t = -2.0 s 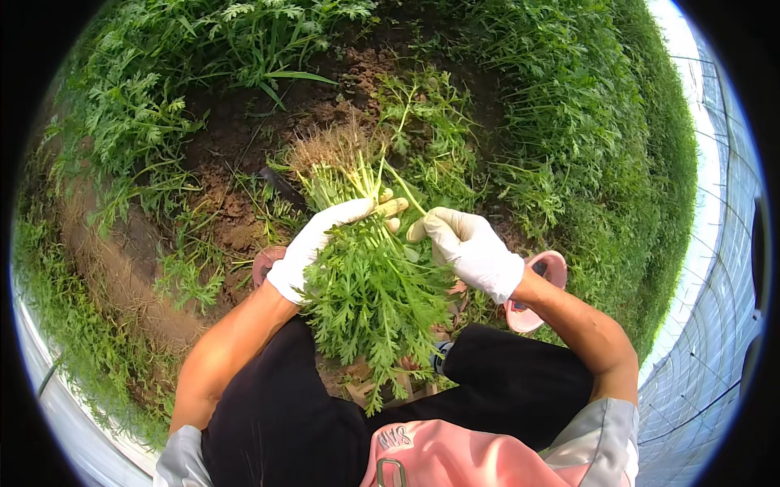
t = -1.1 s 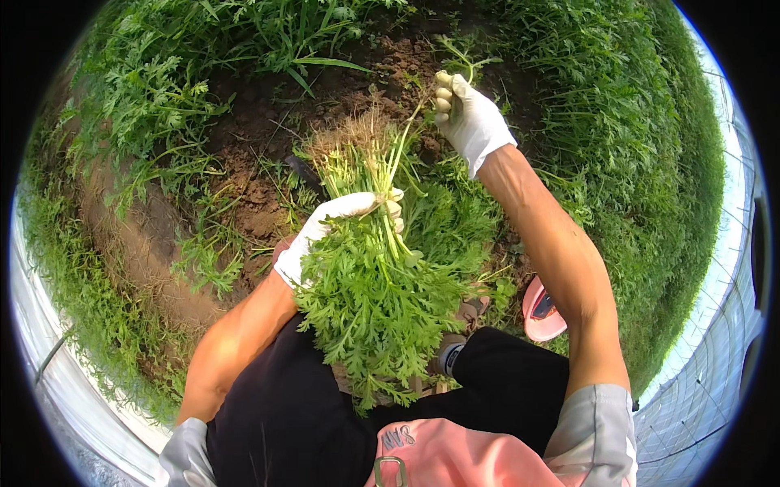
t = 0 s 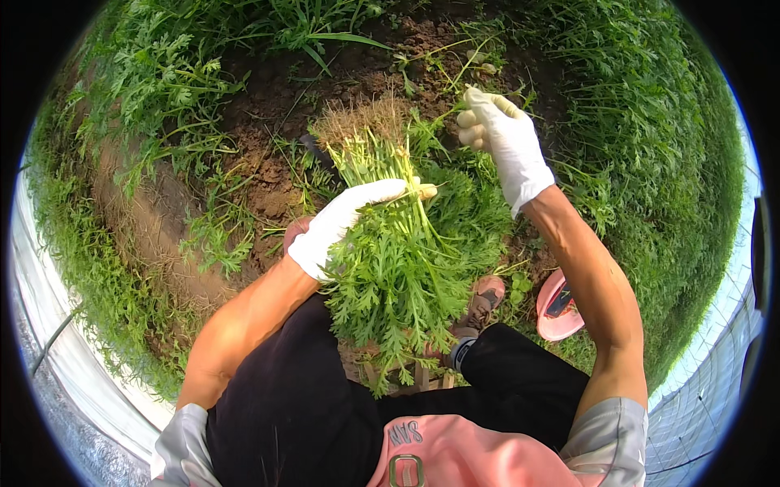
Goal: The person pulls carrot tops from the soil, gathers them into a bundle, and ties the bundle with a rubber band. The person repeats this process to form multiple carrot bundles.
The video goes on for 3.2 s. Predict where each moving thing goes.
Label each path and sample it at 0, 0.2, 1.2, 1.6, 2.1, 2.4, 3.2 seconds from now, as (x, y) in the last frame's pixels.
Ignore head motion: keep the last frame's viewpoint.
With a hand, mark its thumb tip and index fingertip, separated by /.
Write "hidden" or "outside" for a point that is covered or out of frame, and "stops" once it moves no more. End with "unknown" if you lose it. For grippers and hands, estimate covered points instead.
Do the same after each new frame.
large bunch of leafy greens: (386, 223) (385, 220) (385, 219) (384, 219) (379, 208) (405, 211) (409, 230)
left hand: (396, 187)/(423, 188) (394, 187)/(410, 189) (375, 186)/(405, 173) (378, 176)/(404, 170) (378, 163)/(402, 159) (396, 167)/(421, 164) (414, 188)/(438, 188)
right hand: (468, 96)/(465, 105) (400, 176)/(417, 172) (405, 117)/(404, 127) (423, 125)/(410, 127) (393, 151)/(388, 139) (456, 119)/(445, 128) (606, 95)/(607, 89)

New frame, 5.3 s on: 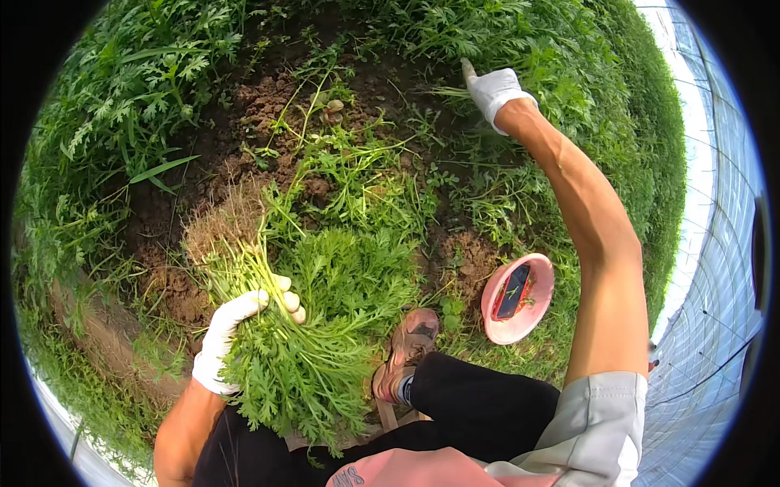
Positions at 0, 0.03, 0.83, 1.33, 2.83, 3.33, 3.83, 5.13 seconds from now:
large bunch of leafy greens: (273, 323) (276, 325) (277, 329) (278, 328) (274, 320) (267, 298) (270, 291) (170, 316)
handful of greens with roots: (481, 94) (480, 96) (500, 130) (495, 127) (468, 154) (299, 237) hidden hidden
left hand: (263, 300)/(289, 286) (260, 300)/(284, 287) (267, 305)/(293, 291) (268, 304)/(295, 291) (270, 289)/(299, 279) (283, 274)/(292, 250) (266, 262)/(285, 250) (159, 305)/(184, 284)
right hand: (475, 94)/(483, 92) (477, 94)/(484, 89) (503, 119)/(510, 131) (503, 145)/(508, 150) (470, 177)/(467, 176) (299, 262)/(296, 248) (279, 314)/(300, 294) (437, 59)/(437, 51)

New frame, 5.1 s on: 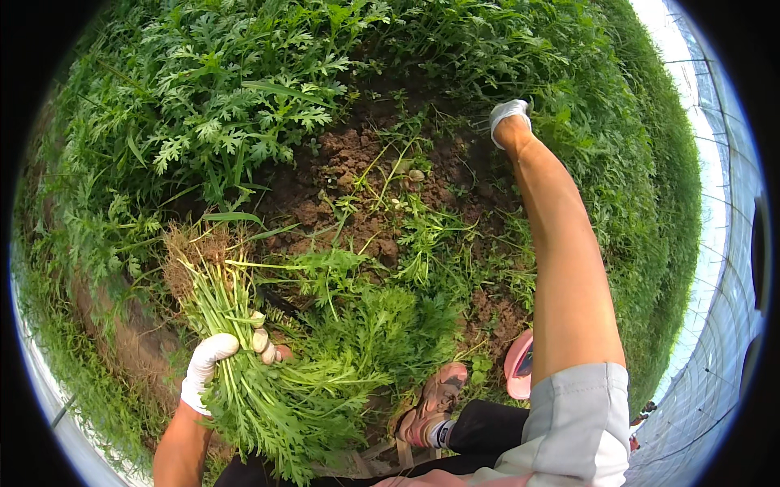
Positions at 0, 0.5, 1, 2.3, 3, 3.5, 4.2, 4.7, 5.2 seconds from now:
large bunch of leafy greens: (241, 347) (268, 349) (266, 347) (263, 356) (252, 352) (252, 354) (260, 379) (276, 352) (304, 338)
handful of greens with roots: (497, 124) (519, 135) (512, 143) (499, 117) (480, 88) (478, 90) (555, 72) (508, 207) (356, 274)
left hand: (233, 336)/(257, 317) (260, 343)/(286, 325) (256, 342)/(281, 321) (253, 354)/(276, 333) (247, 354)/(267, 331) (249, 356)/(269, 333) (248, 389)/(284, 336) (260, 342)/(301, 297) (304, 330)/(324, 310)
right hand: (501, 132)/(501, 124) (525, 147)/(522, 133) (522, 157)/(520, 154) (514, 127)/(512, 124) (483, 66)/(468, 49) (482, 63)/(481, 55) (549, 82)/(545, 76) (498, 221)/(505, 229) (331, 290)/(331, 303)

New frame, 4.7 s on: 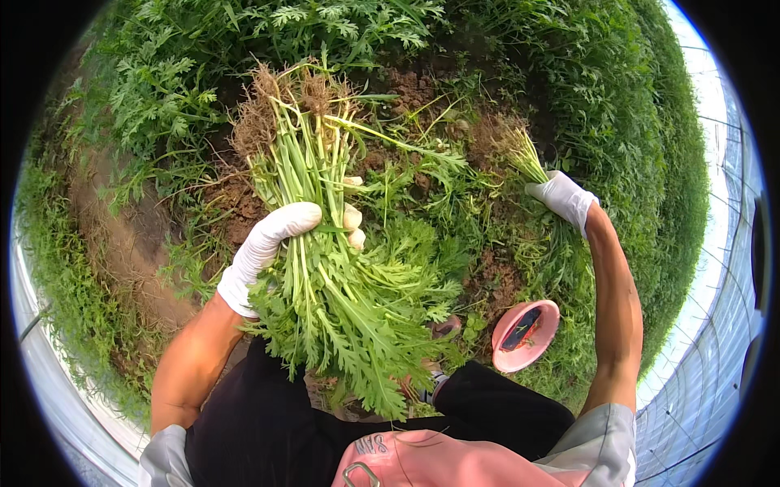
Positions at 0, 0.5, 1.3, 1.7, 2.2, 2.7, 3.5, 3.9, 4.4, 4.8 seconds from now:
large bunch of leafy greens: (319, 231) (340, 234) (319, 232) (266, 239) (124, 271) (193, 290) (329, 171) (438, 137) (422, 136) (412, 138)
knife with yellow handle: hidden hidden hidden hidden (313, 207) (339, 171) (510, 194) (499, 196) (498, 191) (500, 178)
handful of greens with roots: (536, 177) (404, 186) hidden hidden hidden hidden hidden hidden hidden hidden
left hand: (315, 208)/(355, 187) (347, 221)/(365, 211) (336, 224)/(331, 196) (272, 239)/(279, 211) (114, 260)/(121, 250) (168, 330)/(151, 305) (338, 206)/(334, 169) (444, 160)/(447, 140) (441, 150)/(437, 139) (442, 151)/(437, 144)
right hand: (526, 185)/(530, 195) (378, 193)/(369, 211) (311, 211)/(315, 188) (252, 304)/(297, 204) (314, 223)/(331, 221) (334, 191)/(345, 195) (519, 195)/(518, 201) (484, 216)/(488, 224) (484, 214)/(491, 219) (493, 208)/(495, 199)

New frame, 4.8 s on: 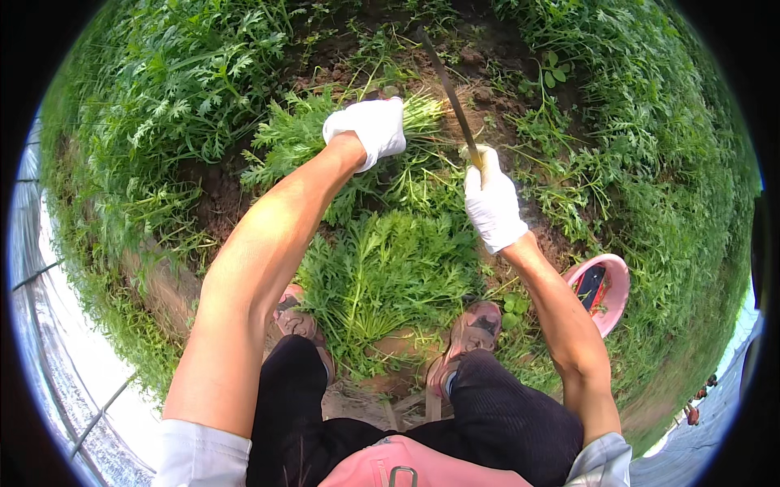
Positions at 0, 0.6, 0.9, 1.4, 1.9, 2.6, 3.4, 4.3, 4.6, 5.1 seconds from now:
large bunch of leafy greens: (351, 131) (355, 133) (356, 132) (349, 126) (335, 135) (338, 135) (287, 173) hidden (672, 481) (637, 447)
knife with yellow handle: (463, 125) (438, 132) (436, 134) (422, 125) (420, 132) (437, 131) (461, 131) stops
left hand: (388, 129)/(385, 123) (388, 131)/(387, 126) (390, 128)/(387, 126) (386, 124)/(376, 126) (391, 130)/(386, 126) (387, 134)/(384, 123) (324, 116)/(319, 67) unknown
right hand: (469, 165)/(472, 152) (449, 167)/(451, 169) (447, 167)/(452, 172) (433, 150)/(434, 162) (423, 148)/(426, 159) (427, 170)/(428, 173) (444, 181)/(474, 121) unknown

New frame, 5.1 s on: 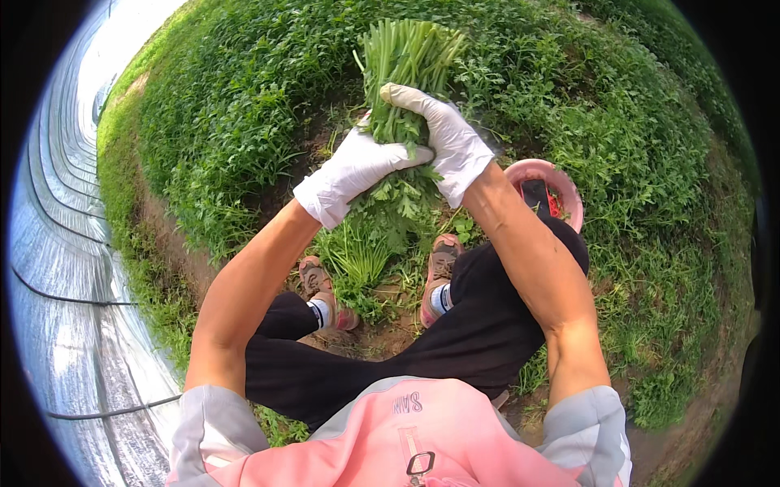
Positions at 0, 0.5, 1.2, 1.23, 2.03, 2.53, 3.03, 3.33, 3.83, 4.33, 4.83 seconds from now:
large bunch of leafy greens: (400, 128) (382, 204) (311, 225) (304, 226) (238, 219) (237, 224) (248, 230) (254, 229) (252, 242) (255, 238) (230, 245)
left hand: (428, 155)/(425, 123) (376, 188)/(394, 188) (299, 220)/(333, 219) (291, 219)/(325, 217) (224, 216)/(257, 212) (214, 223)/(254, 212) (220, 224)/(258, 212) (220, 213)/(257, 202) (210, 204)/(242, 190) (211, 196)/(240, 183) (195, 230)/(225, 217)
right hand: (391, 88)/(381, 90) (363, 193)/(388, 203) (626, 192)/(614, 191) (606, 201)/(595, 200) (424, 235)/(425, 233) (407, 236)/(415, 228) (405, 229)/(409, 216) (405, 225)/(407, 213) (379, 250)/(364, 221) (343, 247)/(351, 244) (346, 263)/(346, 240)

